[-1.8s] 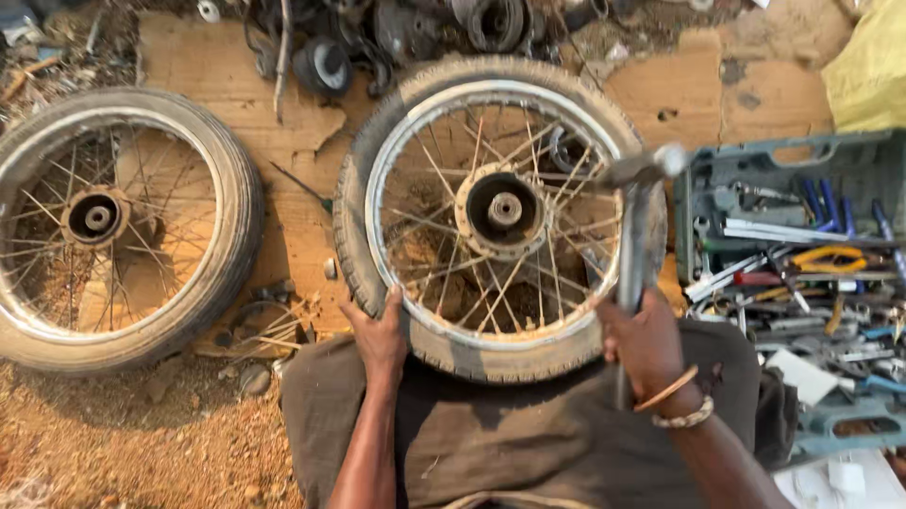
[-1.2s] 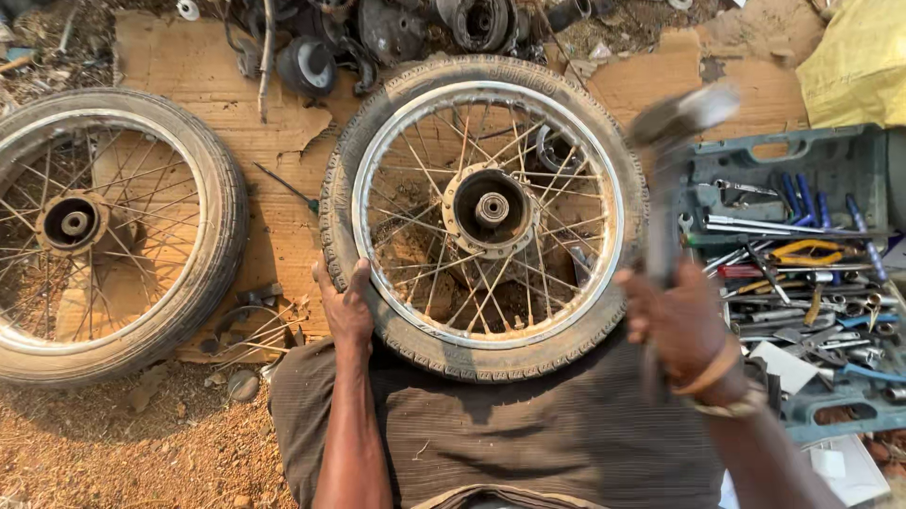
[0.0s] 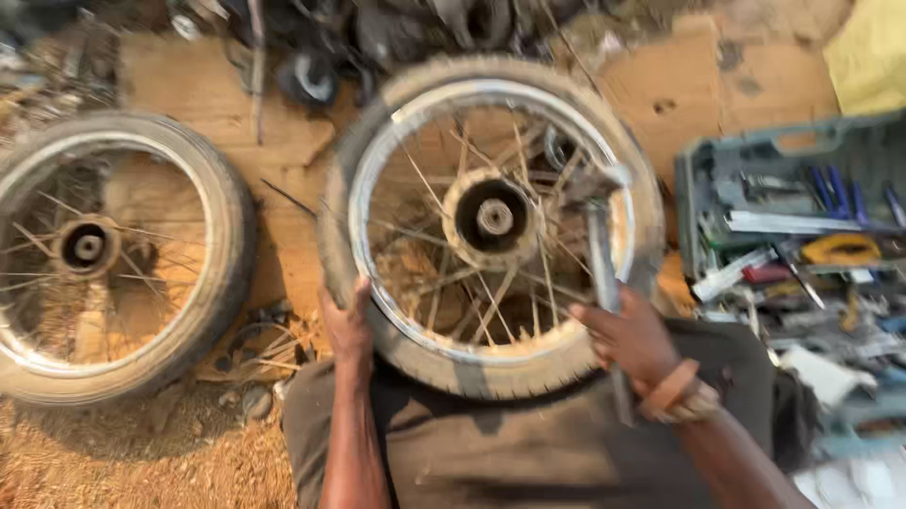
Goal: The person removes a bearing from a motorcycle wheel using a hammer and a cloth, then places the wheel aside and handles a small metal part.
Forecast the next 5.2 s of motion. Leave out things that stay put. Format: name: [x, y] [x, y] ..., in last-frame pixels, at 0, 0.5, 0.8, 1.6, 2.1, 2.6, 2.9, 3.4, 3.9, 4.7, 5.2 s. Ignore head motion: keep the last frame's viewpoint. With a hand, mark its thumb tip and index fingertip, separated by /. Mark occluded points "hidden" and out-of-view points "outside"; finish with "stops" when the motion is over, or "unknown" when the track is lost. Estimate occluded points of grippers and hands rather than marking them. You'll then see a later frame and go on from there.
steel hammer: [603, 262] [746, 232] [692, 222] [863, 299] [695, 235] [606, 268] [848, 228] [782, 205] [607, 274] [596, 275] [618, 258]
spoked motorcycle wheel with block-tread tyre: [490, 223] [496, 225] [499, 222] [492, 226] [498, 223] [496, 223] [497, 224] [509, 222] [507, 223] [510, 232] [509, 230]
left hand: [364, 277]/[321, 278] [367, 277]/[332, 272] [372, 277]/[329, 268] [366, 279]/[324, 270] [367, 278]/[329, 268] [368, 276]/[332, 268] [371, 280]/[324, 283] [383, 289]/[332, 294] [389, 277]/[345, 265] [382, 283]/[340, 283] [381, 290]/[343, 282]
right hand: [577, 304]/[590, 302] [636, 236]/[708, 215] [654, 308]/[670, 315] [784, 254]/[810, 260] [658, 311]/[673, 320] [572, 314]/[588, 314] [743, 255]/[767, 265] [692, 304]/[705, 322] [577, 316]/[592, 314] [581, 319]/[592, 316] [588, 309]/[600, 310]

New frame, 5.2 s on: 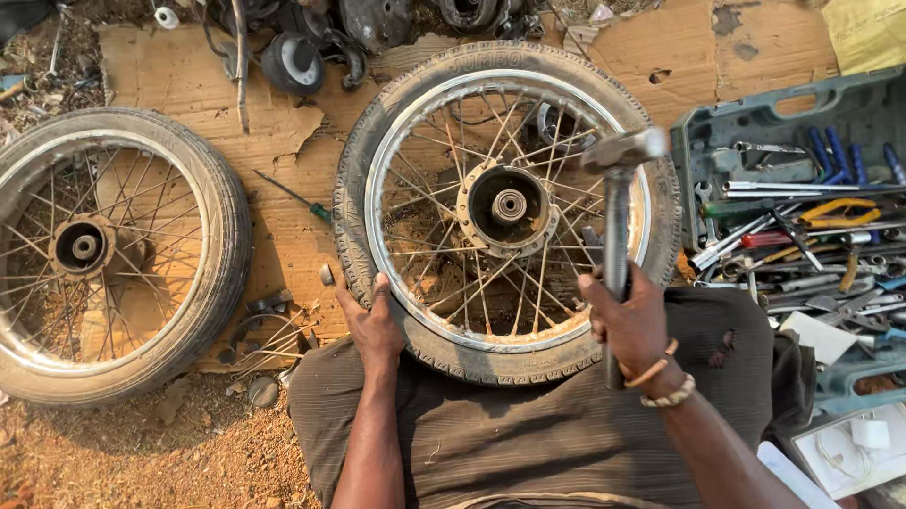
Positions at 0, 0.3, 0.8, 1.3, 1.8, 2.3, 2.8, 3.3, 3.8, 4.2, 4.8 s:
steel hammer: [617, 233] [681, 301] [651, 309] [646, 312] [646, 312] [645, 298] [599, 259] [900, 251] [772, 201] [616, 244] [632, 233]
spoked motorcycle wheel with block-tread tyre: [507, 211] [497, 213] [487, 216] [487, 216] [487, 216] [477, 215] [500, 211] stops
left hand: [381, 276]/[342, 270] [380, 269]/[323, 263] [526, 202]/[515, 204] [519, 197]/[517, 198] [526, 194]/[526, 195] [345, 212]/[284, 218] [368, 270]/[337, 268] [377, 271]/[348, 269] [376, 272]/[355, 271] [374, 272]/[349, 267] [372, 275]/[342, 270]
right hand: [588, 286]/[601, 286] [644, 341]/[654, 344] [621, 343]/[630, 345] [615, 351]/[622, 349] [615, 352]/[622, 350] [614, 334]/[620, 336] [582, 288]/[590, 298] [885, 212]/[887, 203] [705, 278]/[720, 281] [584, 279]/[596, 281] [600, 286]/[612, 275]

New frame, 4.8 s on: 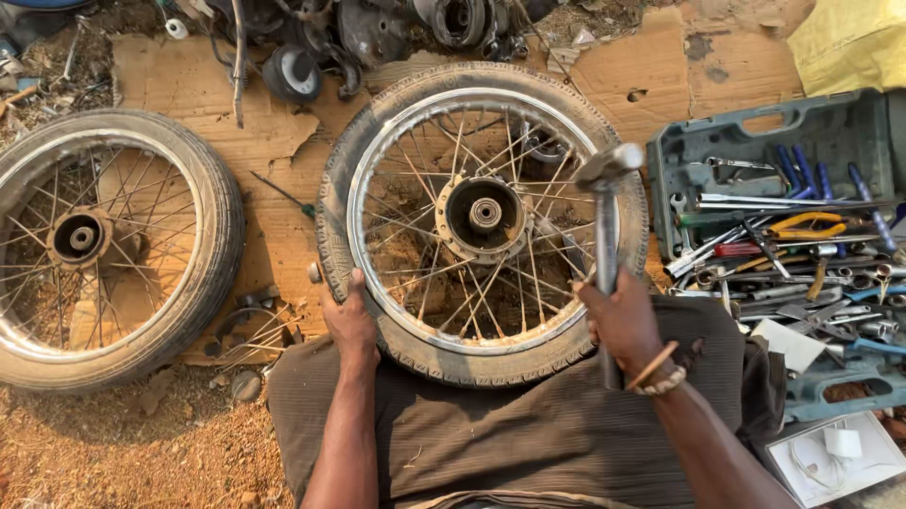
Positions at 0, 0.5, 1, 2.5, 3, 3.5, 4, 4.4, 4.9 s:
steel hammer: [606, 240] [604, 287] [610, 300] [595, 235] [573, 266] [793, 244] [847, 219] [581, 258] [634, 230]
left hand: [357, 274]/[330, 271] [360, 271]/[353, 276] [369, 283]/[332, 295] [364, 272]/[339, 263] [362, 272]/[344, 260] [373, 272]/[332, 276] [371, 281]/[321, 294] [368, 280]/[332, 283] [367, 283]/[331, 285]
right hand: [576, 291]/[588, 281] [580, 334]/[592, 335] [581, 337]/[592, 340] [570, 289]/[583, 269] [550, 295]/[561, 299] [796, 190]/[813, 181] [748, 263]/[766, 257] [546, 297]/[561, 294] [575, 266]/[580, 273]

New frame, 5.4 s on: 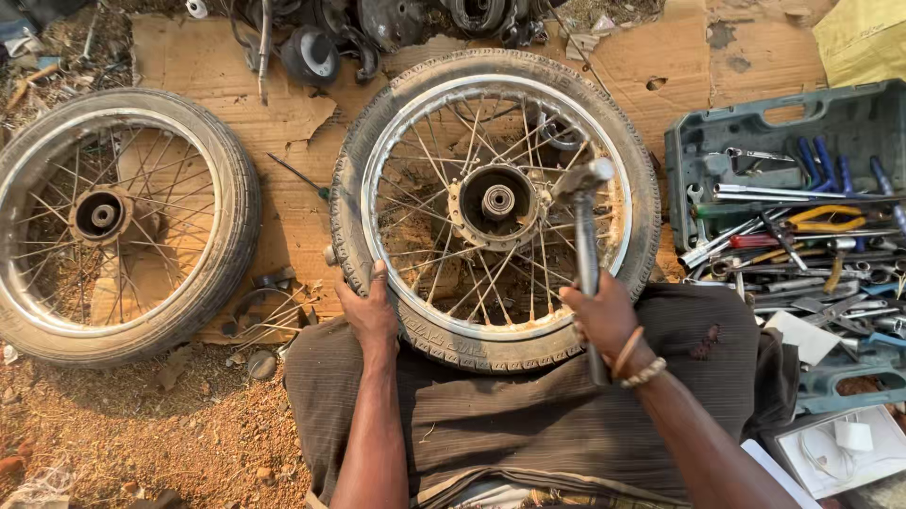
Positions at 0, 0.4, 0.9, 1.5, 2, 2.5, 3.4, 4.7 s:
steel hammer: [586, 247] [654, 314] [637, 303] [633, 305] [643, 295] [860, 221] [707, 180] [837, 219]
left hand: [382, 260]/[337, 267] [490, 231]/[482, 229] [540, 198]/[534, 204] [432, 52]/outside [363, 224]/[314, 233] [381, 260]/[344, 261] [384, 264]/[340, 268] [379, 266]/[350, 270]
right hand: [561, 293]/[573, 289] [621, 345]/[631, 344] [607, 338]/[613, 336] [605, 333]/[614, 333] [610, 328]/[620, 328] [755, 228]/[758, 256] [622, 209]/[638, 216] [698, 205]/[725, 212]

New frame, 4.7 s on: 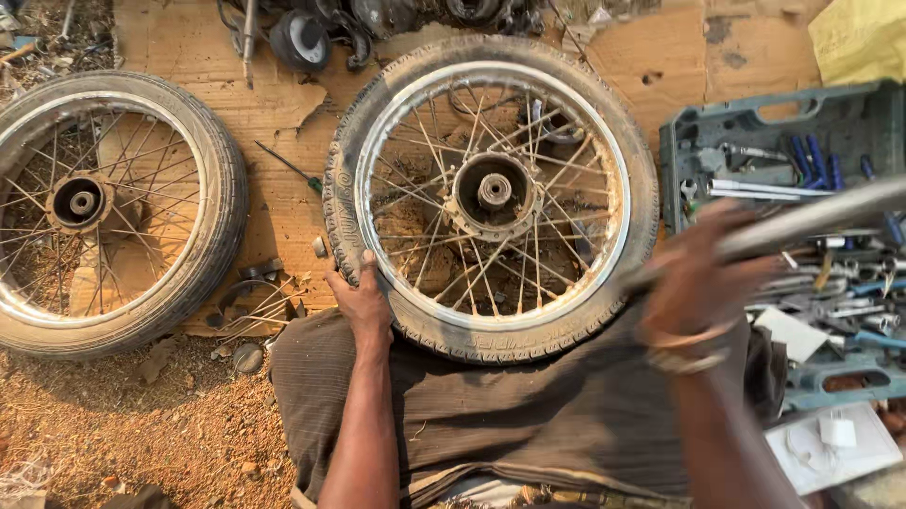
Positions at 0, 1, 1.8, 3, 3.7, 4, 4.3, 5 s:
steel hammer: [828, 215] [804, 160] [616, 321] [598, 315] [596, 309] [636, 244] [594, 234] [589, 240]
left hand: [369, 259]/[340, 262] [366, 258]/[333, 253] [464, 216]/[457, 210] [534, 204]/[540, 206] [347, 211]/[312, 198] [359, 247]/[329, 246] [365, 243]/[330, 245] [368, 251]/[330, 253]
right hand: [691, 200]/[717, 207] [705, 229]/[727, 233] [583, 358]/[594, 356] [567, 349]/[577, 347] [566, 343]/[577, 341] [592, 306]/[603, 308] [570, 279]/[579, 279] [559, 291]/[571, 289]

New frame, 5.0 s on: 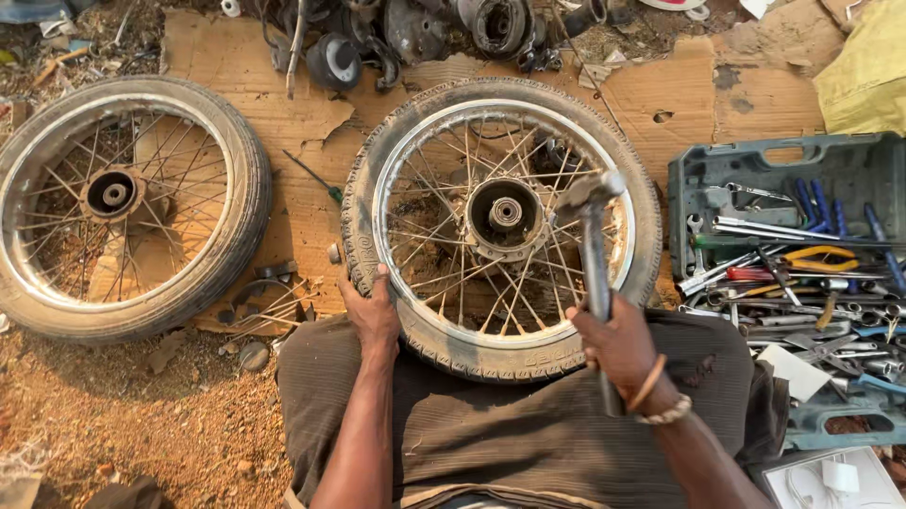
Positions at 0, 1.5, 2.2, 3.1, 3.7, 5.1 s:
steel hammer: [596, 266] [696, 241] [704, 224] [607, 257] [615, 253] [662, 332]
left hand: [381, 262]/[343, 262] [388, 277]/[352, 277] [388, 281]/[358, 286] [388, 279]/[349, 276] [388, 277]/[345, 275] [463, 298]/[438, 272]
right hand: [564, 313]/[576, 313] [648, 306]/[661, 312] [641, 288]/[657, 290] [567, 296]/[581, 300] [573, 294]/[589, 296] [612, 367]/[624, 371]

